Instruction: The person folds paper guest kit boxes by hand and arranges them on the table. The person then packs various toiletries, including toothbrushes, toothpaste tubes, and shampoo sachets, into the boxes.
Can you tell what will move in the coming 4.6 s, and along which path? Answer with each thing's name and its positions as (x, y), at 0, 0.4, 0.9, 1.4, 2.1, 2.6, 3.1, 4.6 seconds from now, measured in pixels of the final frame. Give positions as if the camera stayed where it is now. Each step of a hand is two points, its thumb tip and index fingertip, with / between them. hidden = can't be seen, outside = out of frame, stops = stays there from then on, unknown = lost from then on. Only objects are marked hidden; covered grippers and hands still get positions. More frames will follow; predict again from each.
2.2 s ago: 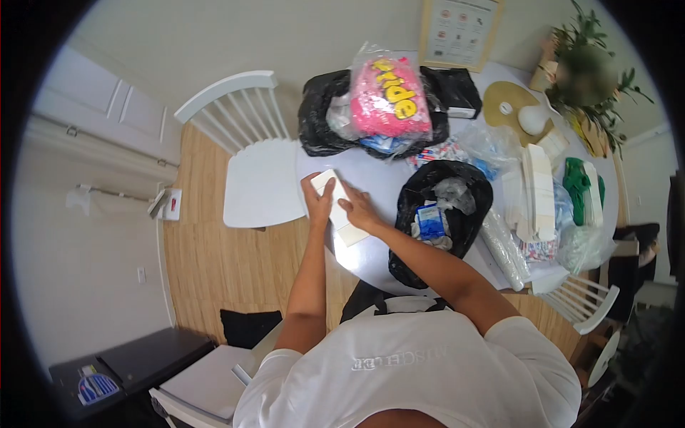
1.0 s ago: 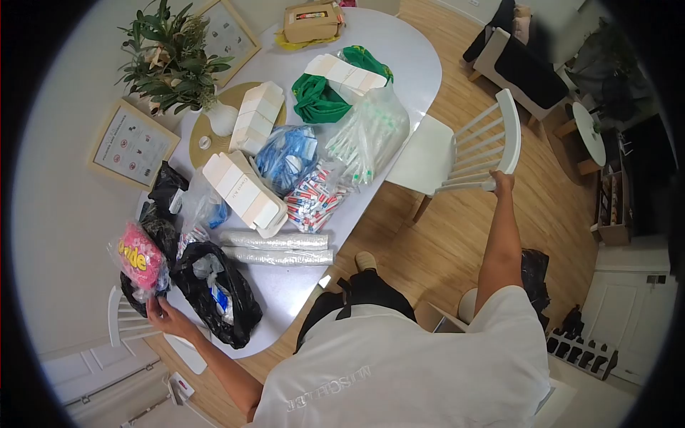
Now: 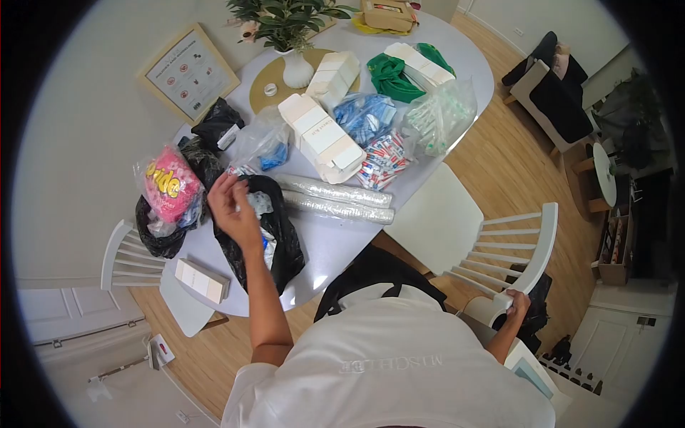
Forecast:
white wooden chair: (487, 244) (487, 251) (489, 251) (456, 186) stops
clear bag of toothbrushes: (441, 116) (441, 116) (441, 116) (441, 119) (431, 130) (431, 109) (427, 81) (397, 82)
left hand: (238, 185)/(235, 177) (244, 179)/(242, 170) (250, 179)/(247, 172) (327, 137)/(311, 125) (441, 152)/(449, 119) (439, 144)/(463, 122) (419, 97)/(448, 90) (399, 206)/(391, 191)
right hand: (509, 294)/(514, 290) (510, 317)/(513, 309) (532, 297)/(541, 295) (457, 115)/(464, 75) (443, 111)/(431, 102) (429, 90)/(425, 73) (450, 63)/(445, 50) (400, 86)/(397, 83)

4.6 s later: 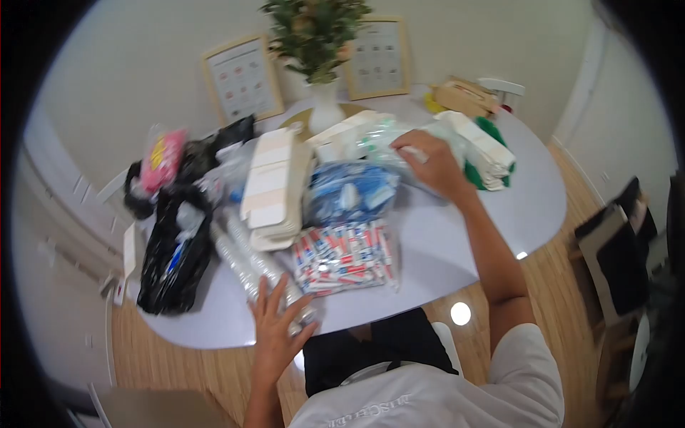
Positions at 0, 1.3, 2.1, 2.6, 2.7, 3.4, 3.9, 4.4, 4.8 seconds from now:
clear bag of toothbrushes: (415, 155) (440, 146) stops
thick bundle of flat boxes: (274, 184) (274, 184) (264, 177) (261, 169) (261, 163) (259, 169) stops
white Guest Kit box: hidden hidden hidden hidden hidden hidden hidden (480, 136) (499, 151)
left hand: (318, 326)/(313, 300) (349, 299)/(347, 279) (252, 180)/(261, 179) (250, 172)/(253, 179) (249, 174)/(229, 170) (486, 144)/(490, 138) (478, 181)/(483, 178) (483, 186)/(488, 169) (495, 176)/(490, 169)
right hand: (403, 152)/(400, 146) (502, 168)/(503, 160) (262, 176)/(260, 191) (309, 153)/(305, 154) (382, 132)/(372, 133) (496, 163)/(501, 154) (497, 158)/(499, 154) (506, 170)/(505, 168) (533, 204)/(531, 201)

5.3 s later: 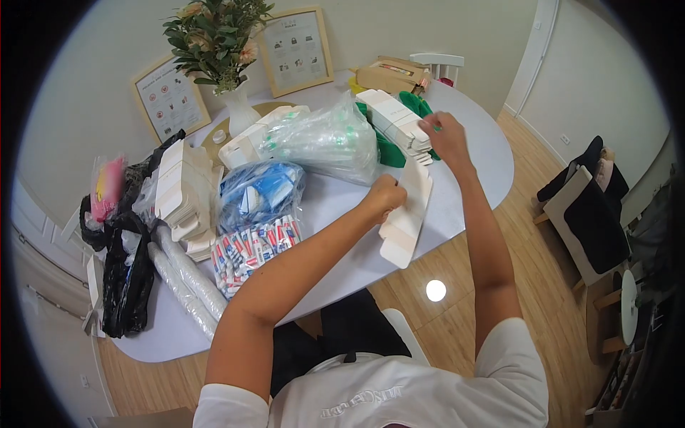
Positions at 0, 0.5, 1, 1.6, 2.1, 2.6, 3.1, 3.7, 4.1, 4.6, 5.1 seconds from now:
white Guest Kit box: (407, 212) (398, 221) (398, 221) (398, 221) (398, 221) (398, 221) (398, 221) (345, 244) (209, 219) (144, 204) (118, 174)
thin stack of flat boxes: hidden (390, 105) (405, 121) (404, 121) (419, 132) (416, 127) (457, 154) (440, 209) (370, 200) stops
left hand: (406, 200)/(408, 194) (398, 126)/(396, 115) (403, 111)/(396, 109) (398, 117)/(396, 110) (397, 105)/(400, 102) (393, 105)/(392, 105) (417, 141)/(403, 124) (363, 222)/(365, 205) (185, 187)/(223, 174) (175, 195)/(113, 171) (101, 160)/(145, 139)
right hand: (420, 123)/(429, 120) (407, 134)/(421, 113) (417, 144)/(424, 119) (414, 144)/(422, 115) (435, 168)/(450, 145) (427, 160)/(426, 137) (476, 197)/(479, 172) (482, 248)/(474, 216) (418, 207)/(396, 178) (117, 175)/(117, 164) (150, 219)/(136, 211)

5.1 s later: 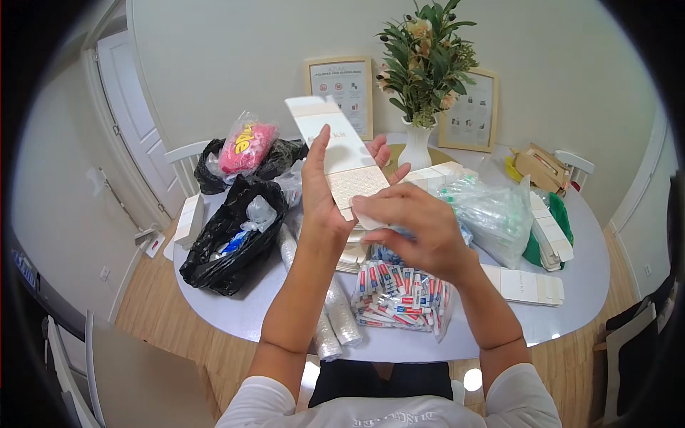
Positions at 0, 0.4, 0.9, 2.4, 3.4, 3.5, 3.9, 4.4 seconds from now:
white Guest Kit box: (340, 155) (360, 158) (357, 162) (358, 171) (354, 155) (354, 156) (325, 155) (330, 160)
left hand: (318, 126)/(370, 137) (358, 129)/(395, 147) (345, 129)/(374, 138) (369, 150)/(381, 144) (383, 161)/(387, 147) (386, 160)/(387, 149) (361, 149)/(355, 143) (363, 150)/(357, 144)
right hand: (377, 227)/(371, 213) (395, 213)/(394, 189) (396, 206)/(384, 176) (402, 200)/(390, 179) (374, 209)/(402, 181) (377, 204)/(402, 176) (382, 187)/(393, 170) (396, 183)/(399, 173)

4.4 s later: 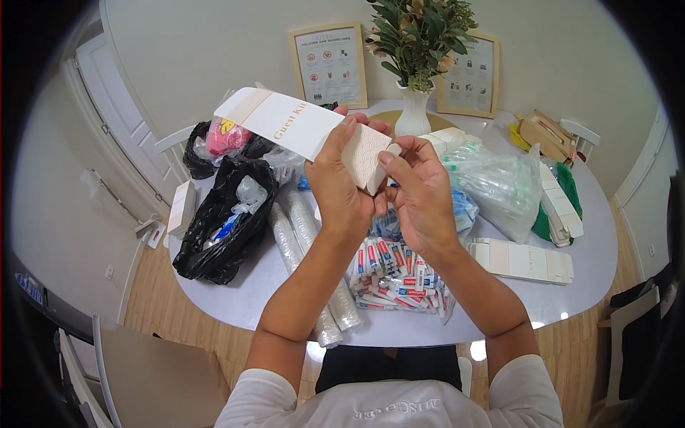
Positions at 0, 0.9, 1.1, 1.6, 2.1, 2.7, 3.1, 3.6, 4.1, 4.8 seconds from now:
white Guest Kit box: (310, 132) (323, 124) (326, 124) (343, 111) (338, 164) (361, 201) (360, 209) (380, 215) (385, 211) (374, 207)
wrapped toothbrush: hidden hidden hidden hidden hidden hidden hidden hidden (452, 148) (416, 107)
left hand: (348, 118)/(342, 111) (362, 118)/(365, 112) (358, 113)/(363, 109) (374, 116)/(383, 106) (373, 165)/(362, 140) (391, 189)/(392, 167) (361, 179)/(392, 167) (405, 202)/(405, 186) (416, 224)/(419, 193) (404, 208)/(406, 191)
right hand: (390, 154)/(393, 141) (389, 158)/(398, 144) (379, 155)/(395, 139) (362, 177)/(409, 139) (380, 223)/(394, 189) (388, 249)/(394, 218) (395, 256)/(395, 227) (466, 135)/(461, 128) (456, 130)/(458, 126) (406, 60)/(405, 60)

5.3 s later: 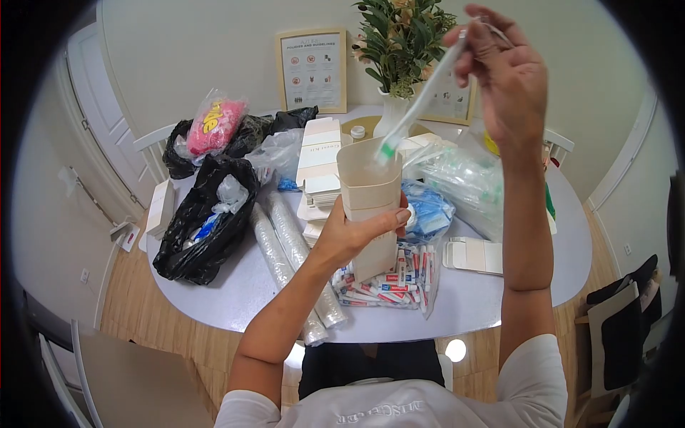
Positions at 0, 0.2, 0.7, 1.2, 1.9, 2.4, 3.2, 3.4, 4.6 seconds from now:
white Guest Kit box: (372, 212) (368, 214) (315, 185) (260, 215) (201, 313) (206, 319) (189, 309) (188, 309) (224, 312)
wrapped toothbrush: (425, 96) (367, 128) hidden hidden hidden hidden hidden hidden hidden
small white wrapped soap: hidden hidden hidden hidden (212, 241) (204, 247) (167, 282) (166, 287) hidden
blue shampoo sachet: (205, 229) (205, 229) (205, 229) (205, 229) (205, 229) (205, 229) (200, 234) (200, 239) (199, 305)
left hand: (406, 217)/(403, 200) (403, 215)/(399, 198) (339, 174)/(338, 169) (284, 204)/(280, 186) (196, 290)/(205, 282) (209, 301)/(214, 287) (200, 301)/(202, 287) (202, 306)/(202, 289) (251, 314)/(239, 281)
right hand: (488, 11)/(472, 7) (374, 72)/(366, 60) (311, 156)/(322, 155) (247, 181)/(252, 167) (224, 244)/(219, 248) (208, 250)/(212, 241) (202, 241)/(205, 226) (201, 222)/(201, 216) (204, 286)/(192, 282)

